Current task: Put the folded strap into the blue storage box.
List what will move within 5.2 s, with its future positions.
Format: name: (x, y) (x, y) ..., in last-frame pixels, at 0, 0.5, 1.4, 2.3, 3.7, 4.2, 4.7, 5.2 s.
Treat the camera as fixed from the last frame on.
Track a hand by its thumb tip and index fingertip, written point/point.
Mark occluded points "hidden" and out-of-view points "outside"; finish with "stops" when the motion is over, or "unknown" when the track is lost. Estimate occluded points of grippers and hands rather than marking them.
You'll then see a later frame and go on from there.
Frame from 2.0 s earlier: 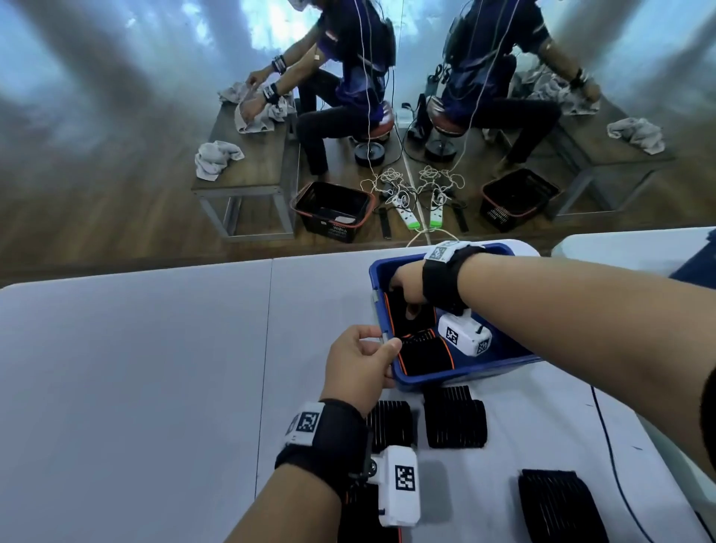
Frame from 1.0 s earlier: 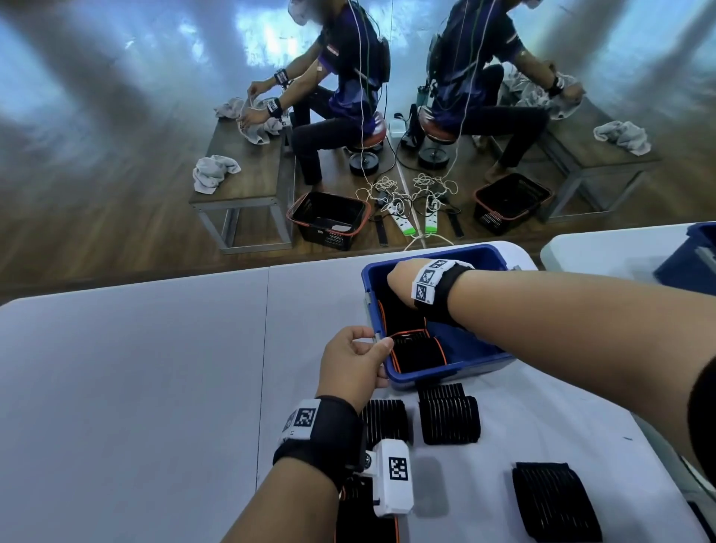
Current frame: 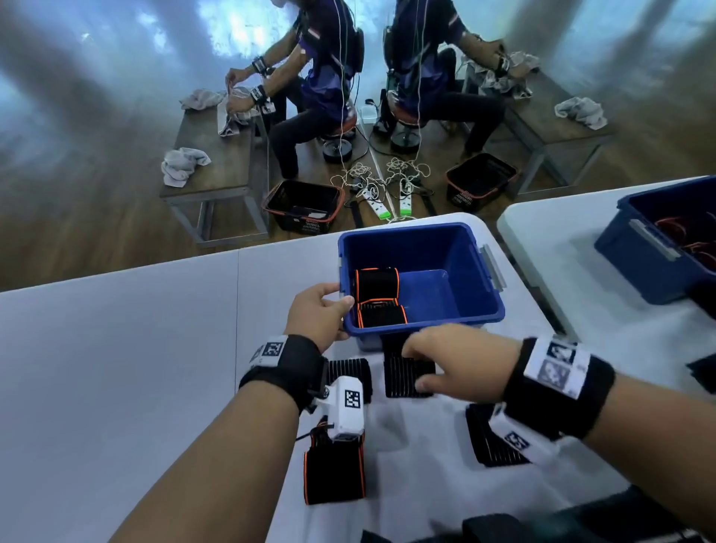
blue storage box: (420, 282) (422, 284) (422, 284) (420, 288) (425, 291) (437, 305) stops
black strap with grey stripes: (405, 374) (395, 376) (407, 394) (441, 297) (437, 328) (442, 332) stops
left hand: (347, 298)/(341, 285) (350, 295)/(343, 283) (351, 292)/(346, 282) (353, 295)/(350, 284) (359, 306)/(355, 293) (375, 292)/(360, 269) (373, 295)/(369, 258) (369, 293)/(364, 258)
right hand: (416, 379)/(406, 355) (408, 384)/(401, 359) (413, 408)/(411, 373) (444, 307)/(431, 281) (434, 329)/(437, 311) (455, 309)/(465, 287) (514, 439)/(499, 409) (488, 456)/(482, 407)

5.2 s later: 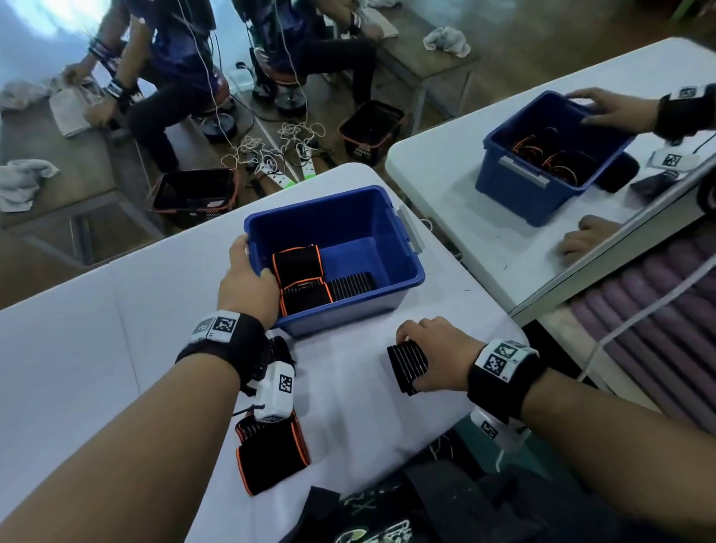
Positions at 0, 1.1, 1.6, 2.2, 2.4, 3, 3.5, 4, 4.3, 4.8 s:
black strap with grey stripes: (408, 366) (345, 239) (343, 258) (345, 268) (342, 266) (346, 255) stops
black strap with orange edges: (271, 451) (271, 451) (271, 451) (271, 451) (271, 451) (271, 451) (270, 454) (324, 424) (384, 389) (374, 394)
right hand: (414, 385)/(401, 343) (332, 223)/(335, 220) (341, 240)/(345, 242) (339, 251)/(336, 239) (337, 239)/(338, 232) (345, 379)/(327, 373) (279, 474)/(288, 415) (340, 438)/(343, 411) (398, 407)/(405, 372) (385, 418)/(362, 376)

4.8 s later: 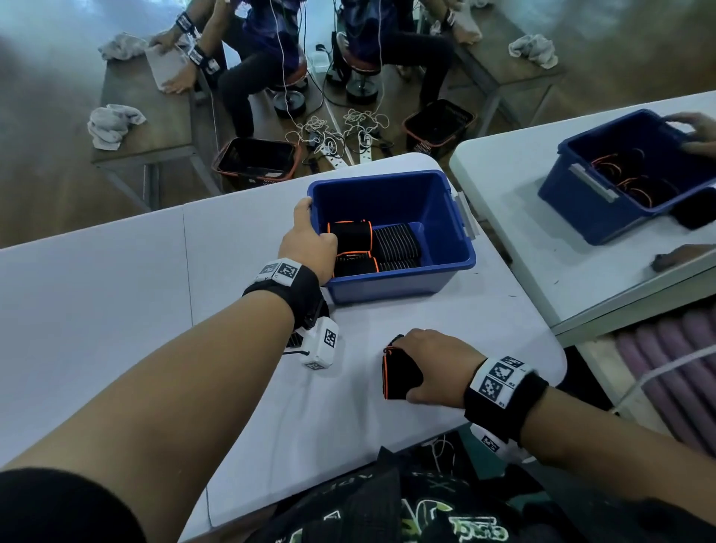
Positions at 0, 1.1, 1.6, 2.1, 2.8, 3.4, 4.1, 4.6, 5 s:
blue storage box: (390, 235) (380, 225) (369, 213) (375, 210) (396, 209) (410, 221) (405, 229) (404, 229) (414, 226)
black strap with orange edges: (401, 371) (409, 242) (403, 253) stops
black strap with grey stripes: (320, 311) (320, 311) (320, 311) (320, 311) (320, 311) (320, 311) (313, 319) (315, 325) (300, 298)
left hand: (323, 237)/(310, 198) (324, 237)/(310, 198) (324, 236)/(311, 196) (324, 236)/(311, 195) (323, 235)/(311, 195) (322, 225)/(313, 196) (306, 328)/(311, 299) (309, 336)/(306, 308) (278, 300)/(289, 279)
right hand: (407, 395)/(392, 352) (412, 251)/(400, 226) (407, 255)/(394, 236) (404, 261)/(402, 242) (433, 196)/(445, 190) (458, 233)/(451, 204) (458, 235)/(457, 204) stops

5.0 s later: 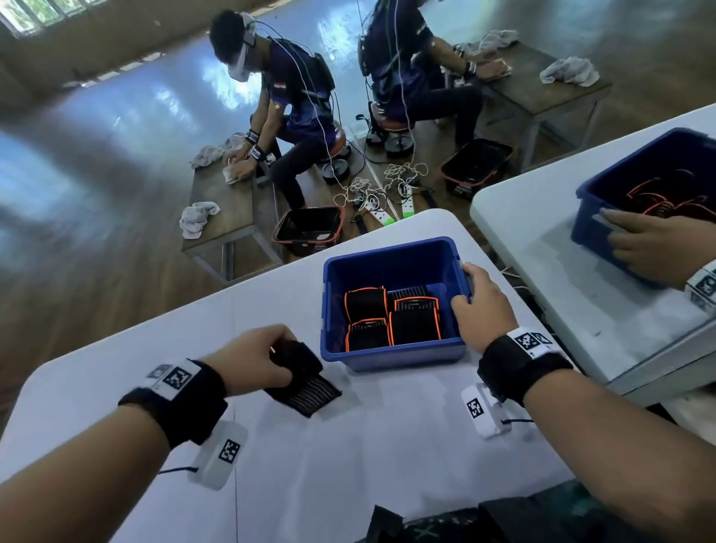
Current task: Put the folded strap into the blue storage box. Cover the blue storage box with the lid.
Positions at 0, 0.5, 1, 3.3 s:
blue storage box: (395, 303) (406, 299) (410, 298) outside
black strap with grey stripes: (300, 377) (366, 270) (371, 324) hidden
left hand: (285, 379)/(295, 358) (355, 276)/(362, 254) (366, 308)/(370, 312) unknown

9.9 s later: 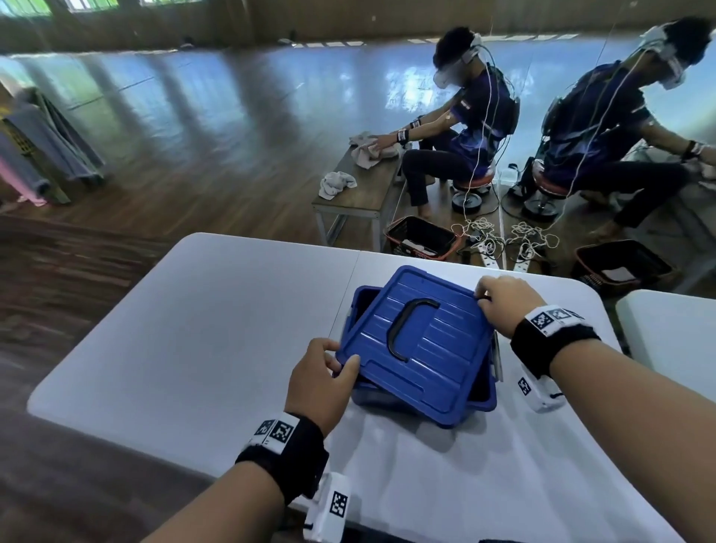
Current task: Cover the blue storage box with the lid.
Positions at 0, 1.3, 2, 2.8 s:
left hand: (354, 355)/(339, 348) (339, 334)/(342, 338) (327, 330)/(324, 321) (349, 338)/(344, 321)
right hand: (483, 301)/(479, 299) (486, 387)/(495, 361) (503, 369)/(510, 355) (478, 371)/(483, 364)

